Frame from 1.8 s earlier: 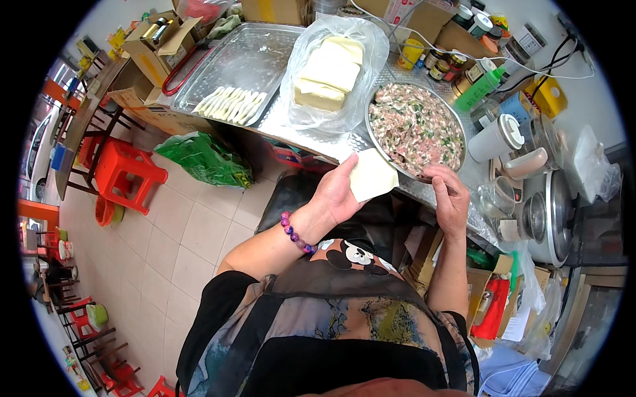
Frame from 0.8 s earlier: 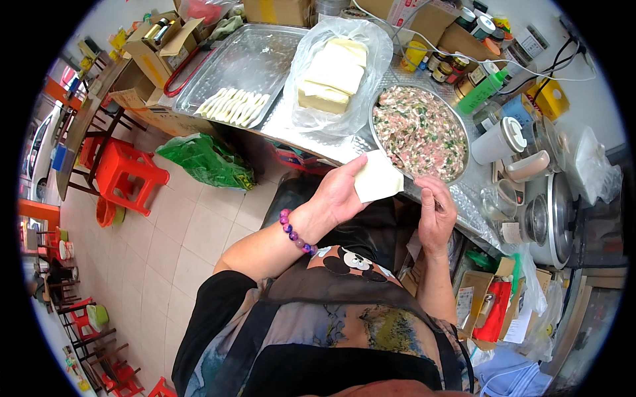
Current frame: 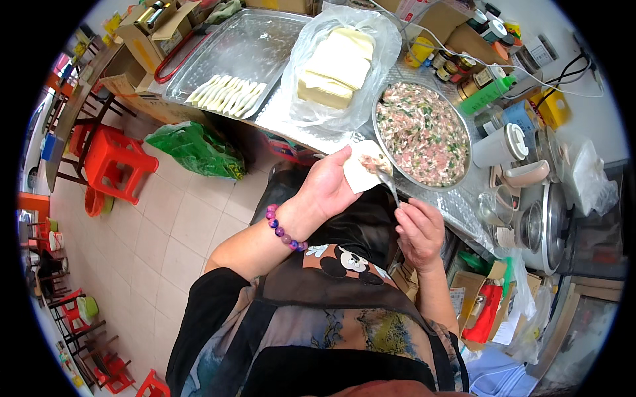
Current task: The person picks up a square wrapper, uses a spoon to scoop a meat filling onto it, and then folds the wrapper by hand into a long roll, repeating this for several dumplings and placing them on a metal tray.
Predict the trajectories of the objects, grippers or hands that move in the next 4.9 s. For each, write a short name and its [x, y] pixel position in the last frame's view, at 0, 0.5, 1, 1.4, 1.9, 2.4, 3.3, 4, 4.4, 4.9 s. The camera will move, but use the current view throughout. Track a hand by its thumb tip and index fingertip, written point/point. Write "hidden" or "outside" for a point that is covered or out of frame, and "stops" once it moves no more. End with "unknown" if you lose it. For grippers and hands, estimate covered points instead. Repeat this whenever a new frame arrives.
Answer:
metal spoon: [390, 186] [384, 195] [400, 189] [378, 181] [400, 187] [423, 178] hidden hidden hidden [424, 191]
pale square dumpling wrapper: [367, 166] [369, 179] [368, 175] [369, 160] [379, 188] [370, 180] [381, 193] [388, 198] [394, 197] [317, 175]
left hand: [348, 146]/[375, 145] [353, 157]/[379, 159] [351, 155]/[376, 153] [349, 142]/[372, 138] [369, 162]/[395, 167] [360, 158]/[382, 161] [370, 175]/[398, 176] [384, 189]/[405, 191] [384, 189]/[407, 192] [308, 178]/[325, 165]
right hand: [396, 224]/[399, 212] [406, 223]/[404, 212] [411, 215]/[413, 205] [381, 221]/[383, 209] [437, 195]/[426, 190] [434, 192]/[432, 185] [382, 218]/[383, 215] [401, 204]/[412, 205] [407, 201]/[414, 199] [480, 187]/[476, 184]

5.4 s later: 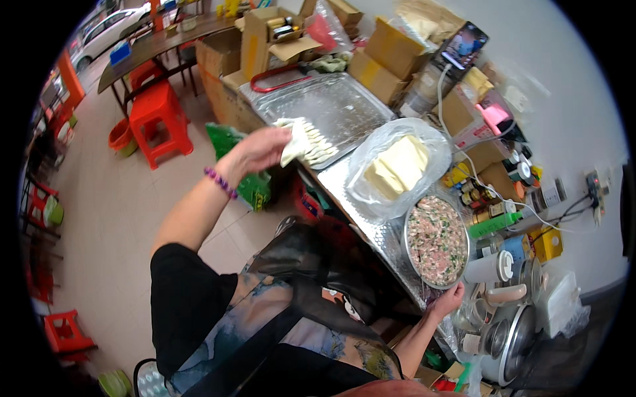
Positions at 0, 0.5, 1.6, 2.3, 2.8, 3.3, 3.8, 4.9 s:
pale square dumpling wrapper: [296, 144] [293, 100] hidden hidden hidden hidden hidden hidden
pale square dumpling wrapper: hidden hidden hidden [410, 170] [407, 171] [407, 138] [398, 142] [376, 252]
left hand: [293, 134]/[304, 135] [282, 105]/[283, 103] [324, 117]/[323, 115] [399, 175]/[404, 162] [401, 171]/[403, 163] [401, 129]/[401, 129] [393, 127]/[398, 127] [379, 245]/[386, 243]

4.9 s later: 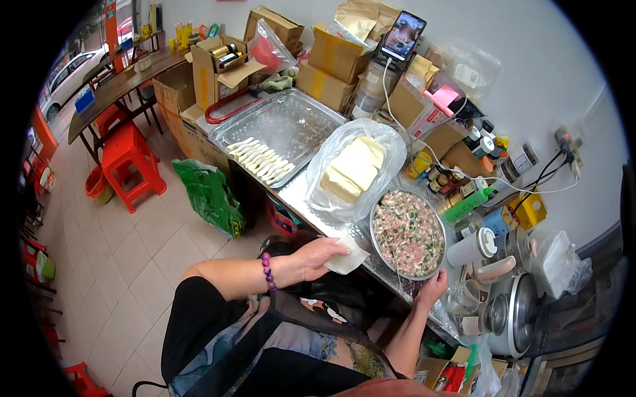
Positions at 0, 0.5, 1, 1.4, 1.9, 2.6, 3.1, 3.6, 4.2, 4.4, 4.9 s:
pale square dumpling wrapper: [347, 256] [350, 270] [353, 284] [354, 283] [341, 283] [353, 276] [358, 274] [358, 275] [356, 263] stops
left hand: [348, 249]/[356, 245] [350, 258]/[360, 258] [356, 272]/[364, 274] [347, 273]/[353, 274] [341, 268]/[352, 274] [349, 257]/[364, 265] [354, 253]/[371, 262] [357, 256]/[372, 262] [351, 244]/[368, 247] stops
right hand: [436, 269]/[432, 267] [438, 269]/[434, 267] [376, 294]/[372, 290] [363, 284]/[365, 282] [362, 295]/[366, 292] [394, 281]/[402, 275] [401, 272]/[402, 267] [407, 278]/[407, 273] [414, 283]/[417, 275] [407, 284]/[410, 278] [401, 283]/[403, 277]

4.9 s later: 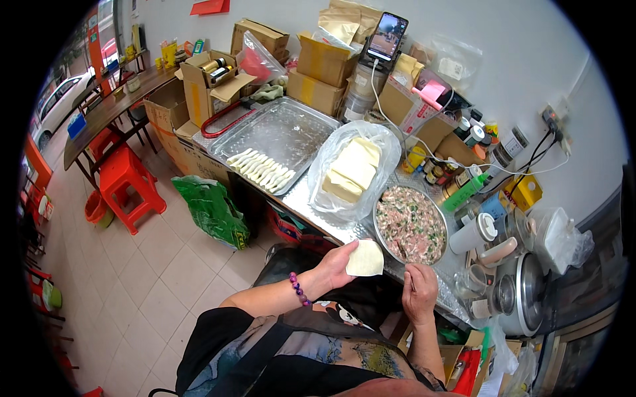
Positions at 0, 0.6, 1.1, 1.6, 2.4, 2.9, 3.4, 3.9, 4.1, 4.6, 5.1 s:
metal spoon: [406, 260] [420, 263] [408, 262] [415, 261] [404, 258] [395, 257] [373, 261] [364, 255] [363, 255] [373, 256] [384, 251]
pale square dumpling wrapper: [365, 258] [363, 254] [363, 255] [366, 254] [370, 256] [372, 258] [360, 244] [361, 244] [358, 243] [359, 239] [367, 244]
left hand: [357, 241]/[373, 242] [354, 238]/[370, 239] [355, 240]/[371, 240] [357, 236]/[374, 236] [359, 238]/[377, 240] [364, 239]/[383, 240] [346, 226]/[366, 229] [350, 226]/[370, 226] [346, 225]/[366, 223] [345, 220]/[366, 218] [353, 226]/[376, 228]
right hand: [409, 273]/[410, 267] [426, 271]/[427, 267] [412, 272]/[412, 270] [421, 269]/[420, 264] [413, 273]/[410, 268] [405, 274]/[403, 268] [380, 292]/[381, 279] [370, 283]/[370, 271] [370, 285]/[370, 273] [384, 285]/[384, 275] [406, 270]/[401, 265]

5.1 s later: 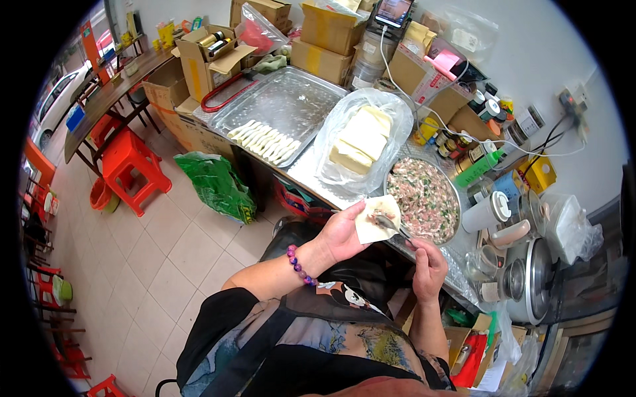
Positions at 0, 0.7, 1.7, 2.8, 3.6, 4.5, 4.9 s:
metal spoon: [395, 227] [385, 229] [420, 231] hidden hidden hidden hidden
pale square dumpling wrapper: [378, 219] [379, 221] [382, 218] [395, 226] [400, 236] [313, 188] [234, 101]
left hand: [363, 200]/[387, 202] [363, 198]/[388, 203] [365, 197]/[393, 200] [378, 206]/[403, 208] [392, 235]/[410, 229] [303, 185]/[316, 180] [234, 111]/[233, 113]
right hand: [418, 249]/[413, 243] [407, 250]/[404, 242] [436, 259]/[433, 249] [421, 245]/[425, 238] [403, 247]/[413, 249] [462, 248]/[463, 247] [455, 245]/[453, 247]

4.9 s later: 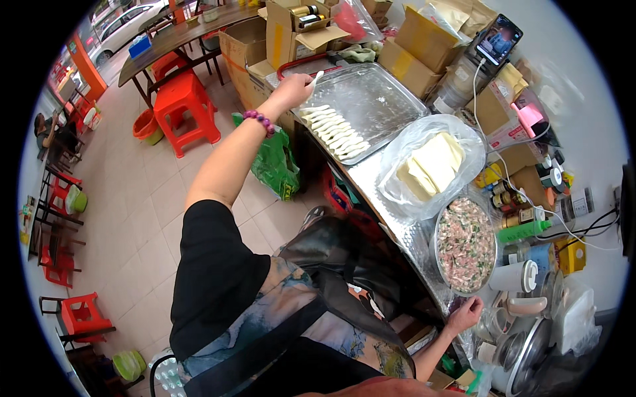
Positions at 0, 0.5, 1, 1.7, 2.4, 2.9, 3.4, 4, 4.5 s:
pale square dumpling wrapper: hidden hidden [442, 172] [444, 171] [414, 110] [417, 235] [401, 277] [409, 285] [386, 272]
left hand: [312, 89]/[310, 91] [311, 103]/[310, 104] [433, 171]/[435, 163] [436, 170]/[433, 166] [405, 92]/[418, 99] [424, 222]/[434, 224] [407, 263]/[414, 270] [390, 261]/[394, 275] [391, 254]/[399, 264]
right hand: [475, 297]/[473, 298] [471, 297]/[471, 297] [471, 297]/[471, 297] [469, 296]/[468, 296] [469, 295]/[468, 295] [470, 297]/[469, 296] [418, 292]/[414, 287] [412, 282]/[413, 281] [426, 299]/[432, 299]

